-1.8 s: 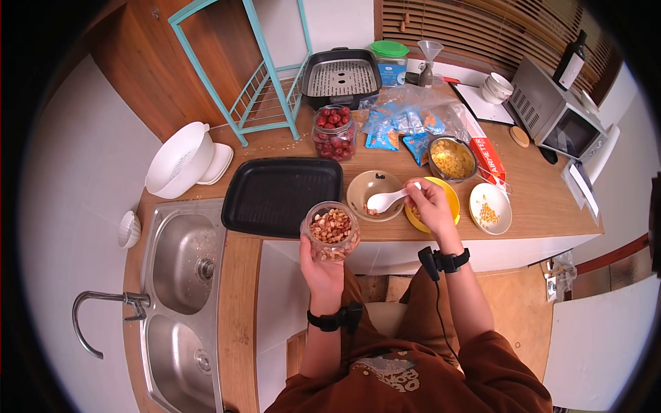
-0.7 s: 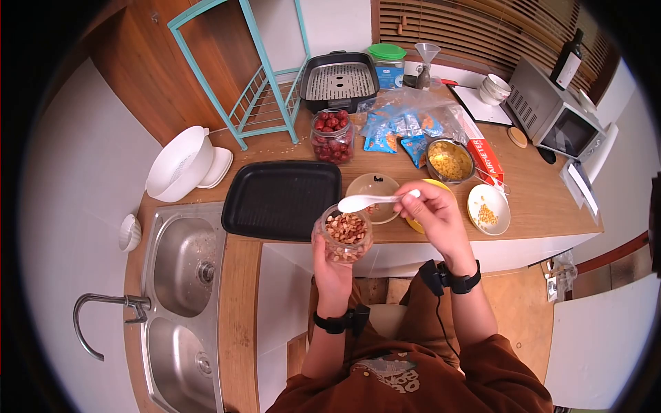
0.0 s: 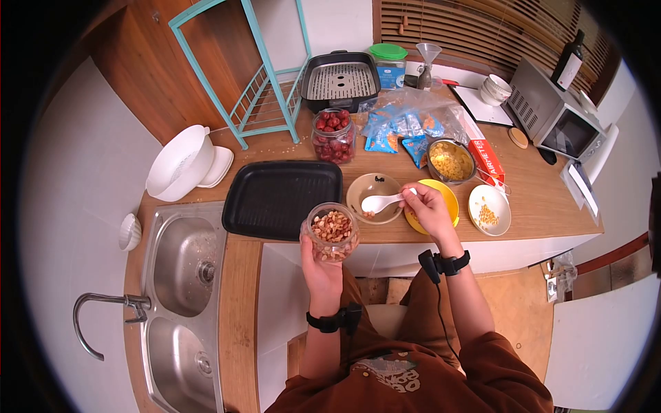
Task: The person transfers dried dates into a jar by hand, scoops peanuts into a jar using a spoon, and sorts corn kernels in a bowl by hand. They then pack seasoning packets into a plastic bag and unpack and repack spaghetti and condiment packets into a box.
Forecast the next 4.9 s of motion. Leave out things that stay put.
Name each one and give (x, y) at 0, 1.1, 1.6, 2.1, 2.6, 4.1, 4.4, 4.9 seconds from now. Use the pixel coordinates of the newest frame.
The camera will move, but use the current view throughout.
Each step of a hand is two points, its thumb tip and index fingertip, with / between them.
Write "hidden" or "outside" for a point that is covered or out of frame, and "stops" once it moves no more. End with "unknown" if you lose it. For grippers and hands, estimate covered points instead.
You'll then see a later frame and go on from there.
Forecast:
clear jar of peanuts: (330, 232) (344, 234) (339, 233) (341, 235) (336, 234) (334, 232) (344, 233) (332, 233)
white soup spoon: (384, 200) (369, 202) (360, 223) (349, 232) (358, 219) (383, 190) (370, 201) (399, 189)
left hand: (301, 237)/(312, 220) (314, 237)/(329, 217) (309, 238)/(322, 218) (311, 238)/(326, 220) (308, 238)/(321, 219) (305, 237)/(318, 219) (315, 235)/(329, 217) (303, 238)/(315, 220)
right hand: (403, 191)/(398, 192) (404, 201)/(393, 196) (389, 211)/(382, 207) (367, 240)/(361, 233) (387, 225)/(381, 216) (417, 184)/(410, 184) (406, 202)/(396, 196) (414, 186)/(411, 184)

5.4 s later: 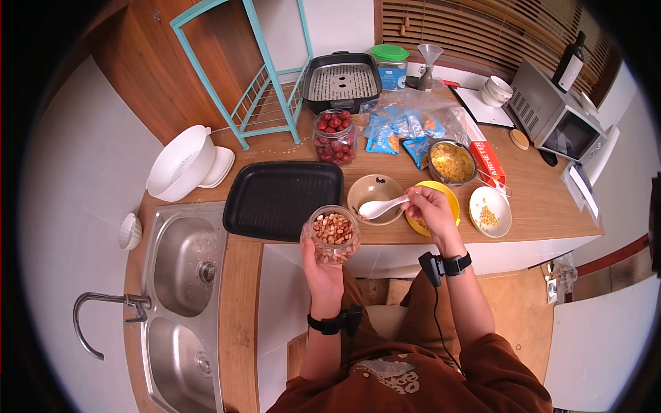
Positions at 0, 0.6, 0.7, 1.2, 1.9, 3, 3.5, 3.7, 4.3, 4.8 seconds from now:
clear jar of peanuts: (332, 234) (333, 235) (332, 235) (330, 235) (330, 235) (340, 236) (337, 235) (337, 236) (340, 235) (345, 235)
white soup spoon: (381, 206) (391, 186) (385, 192) (385, 203) (385, 206) (391, 184) (389, 200) (387, 206) (381, 198) (355, 225)
left hand: (303, 239)/(315, 222) (304, 240)/(316, 222) (303, 240)/(315, 222) (302, 240)/(313, 222) (302, 240)/(314, 222) (312, 239)/(325, 221) (308, 238)/(321, 221) (308, 240)/(320, 223) (311, 239)/(324, 221) (316, 239)/(332, 220)
right hand: (411, 193)/(404, 194) (410, 185)/(404, 184) (408, 187)/(402, 187) (416, 188)/(410, 192) (412, 192)/(406, 195) (428, 180)/(419, 178) (413, 190)/(407, 191) (412, 191)/(405, 194) (427, 183)/(416, 185) (377, 222)/(376, 207)

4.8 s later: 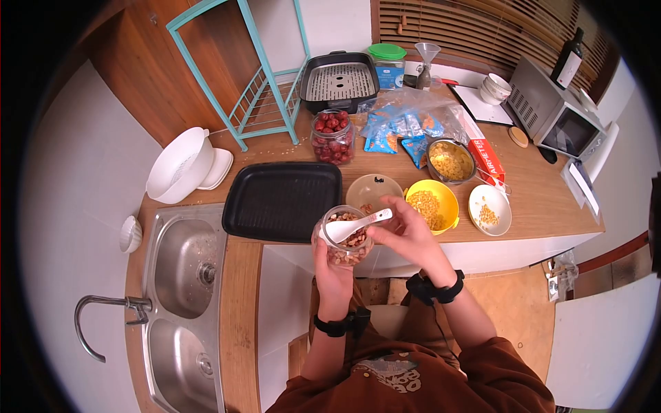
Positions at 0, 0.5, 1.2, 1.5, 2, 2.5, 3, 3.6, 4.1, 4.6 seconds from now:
clear jar of peanuts: (344, 235) (352, 240) (381, 137) (383, 151) (379, 157) stops
white soup spoon: (353, 225) (353, 231) (370, 132) (374, 143) (372, 149) (383, 152) stops
yellow bowl of corn kernels: (432, 206) (432, 206) (432, 206) (432, 206) (432, 206) (432, 206) (432, 206) (431, 205) (430, 209) (416, 258)
left hand: (314, 239)/(330, 220) (329, 240)/(343, 219) (332, 215)/(341, 208) (339, 239)/(332, 241) (329, 243)/(319, 261) (350, 252)/(339, 265) (407, 265)/(402, 265) (419, 246)/(418, 230) (421, 245)/(418, 229) (395, 267)/(397, 245)
right hand: (375, 222)/(374, 207) (357, 261)/(344, 210) (372, 146)/(371, 114) (373, 155)/(381, 130) (370, 159)/(381, 136) (494, 181)/(502, 169) (453, 248)/(458, 241) (455, 220)/(459, 215) (457, 221)/(457, 217) (450, 266)/(448, 250)

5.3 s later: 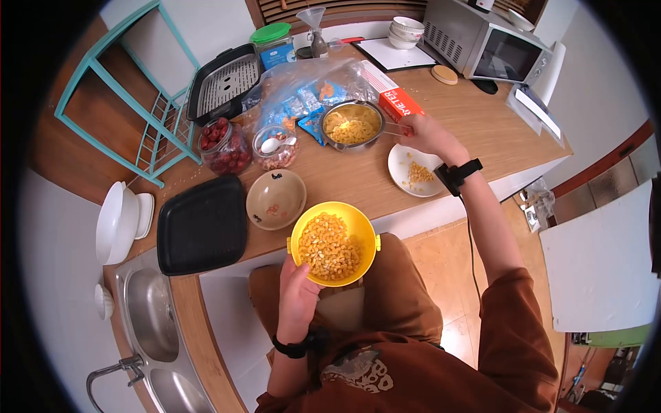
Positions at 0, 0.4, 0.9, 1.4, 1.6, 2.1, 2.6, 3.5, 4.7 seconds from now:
yellow bowl of corn kernels: (333, 244) (333, 242) (283, 266) (265, 289) (301, 291) (331, 276) (345, 277) (354, 270) (352, 273)
small steel pot with wire handle: (351, 125) (356, 128) (357, 162) (352, 176) (347, 167) (340, 160) stops
left hand: (302, 263)/(308, 238) (303, 261)/(309, 237) (240, 266)/(254, 243) (218, 289)/(233, 264) (252, 297)/(267, 271) (289, 296)/(297, 266) (317, 295)/(313, 266) (320, 284)/(326, 262) (316, 290)/(320, 264)
right hand: (402, 143)/(407, 135) (411, 149)/(416, 142) (431, 188)/(434, 180) (420, 208)/(425, 198) (404, 197)/(411, 189) (383, 192)/(391, 173) (339, 290)/(333, 282) (352, 269)/(346, 261) (352, 272)/(345, 269)

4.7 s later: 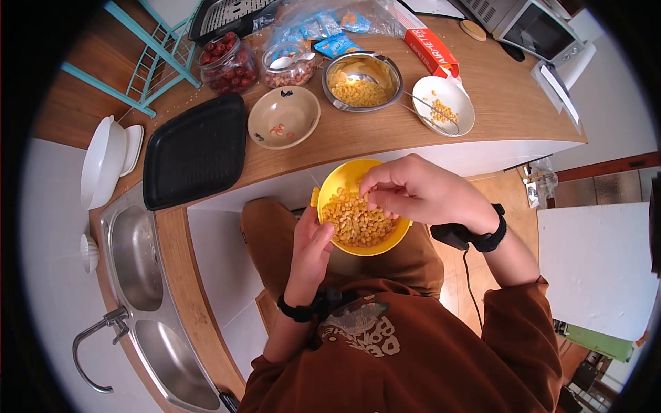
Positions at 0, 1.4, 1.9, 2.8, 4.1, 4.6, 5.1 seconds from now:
yellow bowl of corn kernels: (364, 206) hidden (367, 206) (352, 183) (356, 191) stops
right hand: (374, 198)/(366, 195) (379, 207)/(372, 201) (380, 200)/(372, 194) (364, 174)/(358, 163) (375, 68)/(372, 64) (363, 205)/(362, 193) (363, 187)/(355, 181)

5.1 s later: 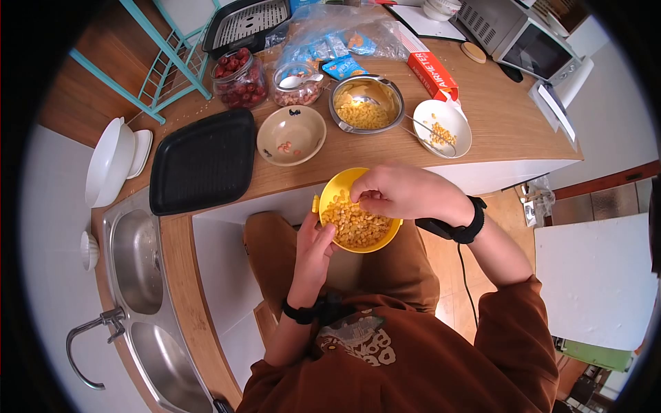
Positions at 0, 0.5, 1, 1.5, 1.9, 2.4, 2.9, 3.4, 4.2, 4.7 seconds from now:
right hand: (365, 205)/(357, 199) (360, 189)/(357, 193) (356, 185)/(358, 199) (359, 199)/(356, 198) (366, 212)/(363, 205) (361, 213)/(367, 205) (358, 164)/(366, 178) (356, 82)/(361, 95) (358, 207)/(353, 190) (363, 206)/(364, 203)

